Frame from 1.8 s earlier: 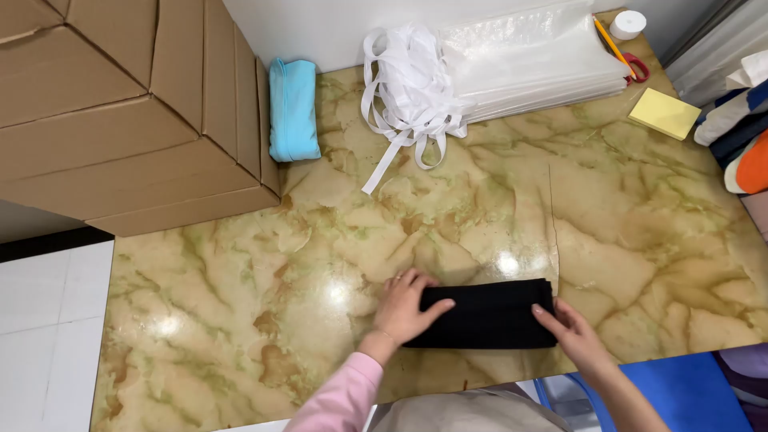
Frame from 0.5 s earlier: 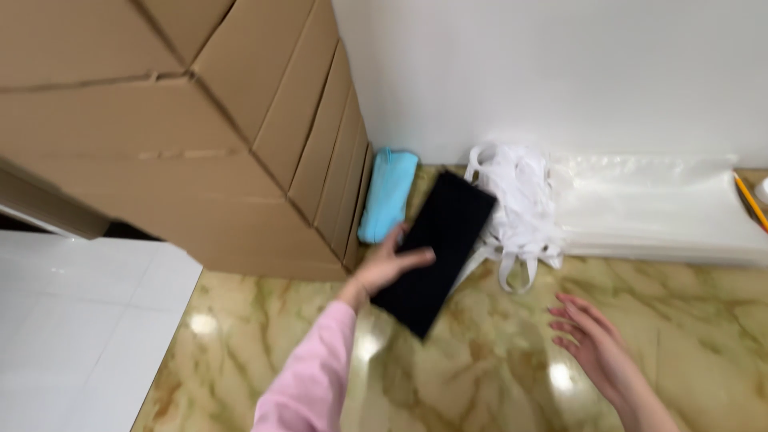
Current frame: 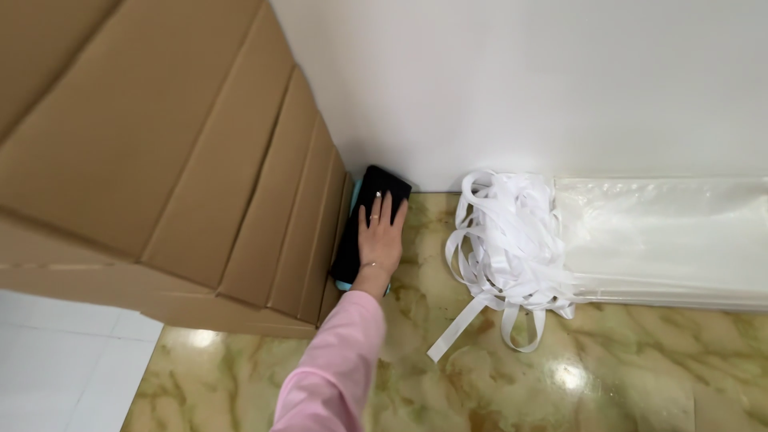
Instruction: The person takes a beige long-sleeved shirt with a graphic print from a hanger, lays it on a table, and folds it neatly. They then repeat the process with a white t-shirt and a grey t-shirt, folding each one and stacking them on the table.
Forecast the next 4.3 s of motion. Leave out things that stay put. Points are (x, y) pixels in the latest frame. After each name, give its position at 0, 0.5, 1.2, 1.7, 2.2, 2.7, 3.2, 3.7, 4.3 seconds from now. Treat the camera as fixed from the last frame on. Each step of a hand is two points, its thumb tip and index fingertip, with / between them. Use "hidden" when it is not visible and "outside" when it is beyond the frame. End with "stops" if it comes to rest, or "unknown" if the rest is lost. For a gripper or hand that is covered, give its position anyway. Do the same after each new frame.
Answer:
folded black garment: (371, 226) (366, 231) (372, 263) stops
left hand: (391, 228)/(404, 203) (397, 250)/(382, 212) outside/(476, 424) outside unknown

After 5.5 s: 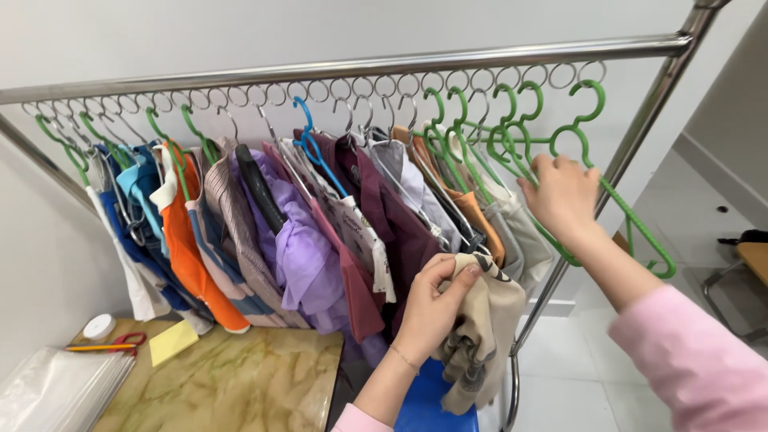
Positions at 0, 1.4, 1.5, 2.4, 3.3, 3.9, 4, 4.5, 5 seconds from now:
beige long-sleeved graphic shirt: (482, 330) outside outside outside outside outside outside hidden outside
left hand: (473, 270)/(471, 286) outside outside unknown
right hand: (524, 182)/(536, 170) outside outside outside outside outside outside outside outside

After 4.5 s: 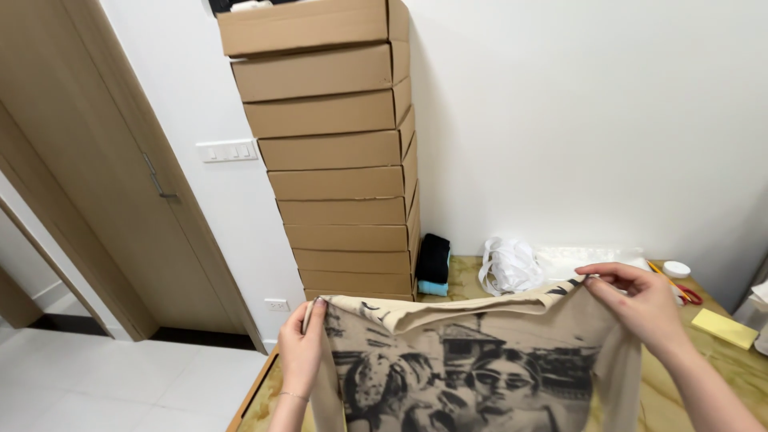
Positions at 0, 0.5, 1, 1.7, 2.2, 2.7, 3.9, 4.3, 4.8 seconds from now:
beige long-sleeved graphic shirt: (466, 378) (491, 400) (498, 384) (496, 428) outside (499, 419) (499, 408) (507, 421) (502, 419)
left hand: (319, 301)/(317, 327) (373, 306)/(374, 318) (410, 323)/(408, 334) (377, 404)/(367, 404) outside (338, 372)/(329, 383) outside outside outside
right hand: (589, 281)/(580, 271) (588, 300)/(580, 295) (557, 324)/(555, 324) (627, 412)/(633, 421) outside outside outside outside outside

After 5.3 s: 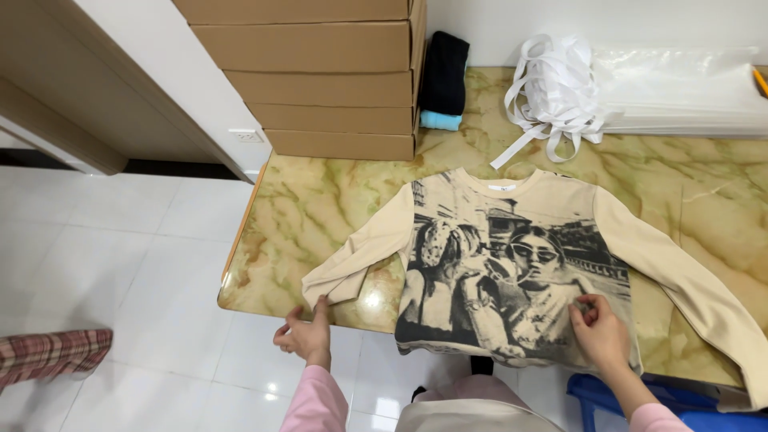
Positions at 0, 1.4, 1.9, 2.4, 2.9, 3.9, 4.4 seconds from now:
beige long-sleeved graphic shirt: (514, 270) (509, 271) (514, 278) (499, 275) (507, 273) (507, 245) (506, 248)
left hand: (322, 298)/(301, 310) (419, 245)/(420, 257) (434, 229)/(426, 204) (451, 217)/(435, 192) (455, 227)/(437, 196) (541, 316)/(546, 283) (549, 307)/(554, 300)
right hand: (573, 307)/(580, 305) (627, 303)/(616, 299) (637, 369)/(636, 376) (656, 404)/(666, 398) (576, 273)/(588, 247) (634, 348)/(651, 371) (611, 333)/(628, 334)

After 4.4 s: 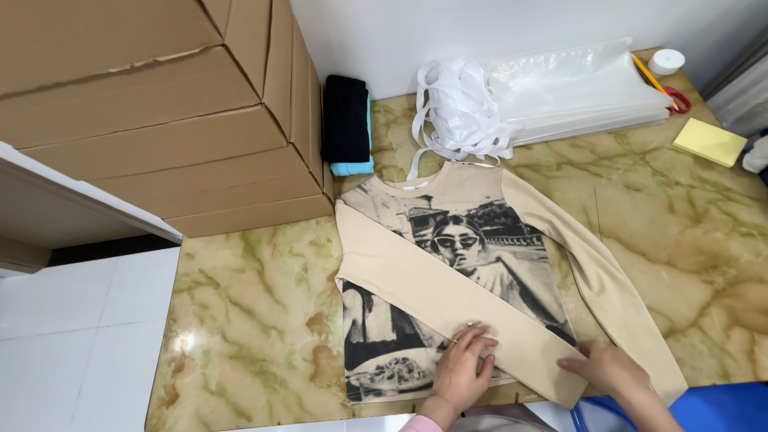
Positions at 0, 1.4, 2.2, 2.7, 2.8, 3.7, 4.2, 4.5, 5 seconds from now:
beige long-sleeved graphic shirt: (446, 284) (458, 274) (445, 279) (459, 271) (460, 272) (461, 274) (462, 275) (462, 272) (467, 271)
left hand: (489, 358)/(494, 347) (461, 269)/(464, 274) (448, 299)/(440, 289) (371, 380)/(369, 373) (383, 379)/(371, 369) (371, 385)/(374, 408) (370, 389)/(372, 391) (448, 315)/(444, 318) (421, 343)/(400, 312)
right hand: (559, 359)/(577, 352) (635, 178)/(650, 179) (524, 236)/(524, 237) (552, 231)/(552, 227) (539, 230)/(563, 225) (480, 267)/(479, 240) (485, 226)/(489, 195) (483, 208)/(488, 181) (489, 195)/(499, 172)

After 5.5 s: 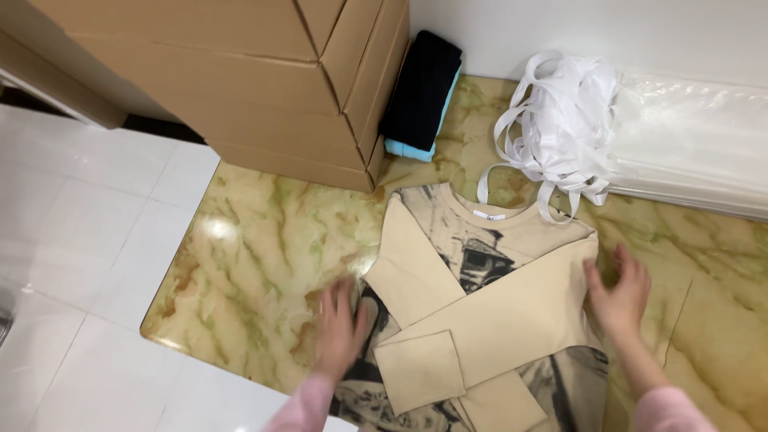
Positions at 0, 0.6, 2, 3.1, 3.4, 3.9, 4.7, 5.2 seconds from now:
beige long-sleeved graphic shirt: (482, 318) (483, 315) (479, 319) (477, 326) (476, 334) (450, 347) (502, 359) (507, 347)
left hand: (362, 304)/(350, 279) (393, 214)/(391, 208) (389, 261)/(387, 238) (351, 329)/(360, 323) (367, 319)/(341, 291) (362, 334)/(351, 298) (541, 364)/(550, 351) (487, 329)/(468, 322)
right hand: (587, 262)/(619, 245) (616, 256)/(629, 232) (571, 290)/(578, 269) (617, 369)/(598, 352) (576, 373)/(580, 350) (461, 339)/(453, 323) (596, 375)/(569, 379) (583, 332)/(593, 320)

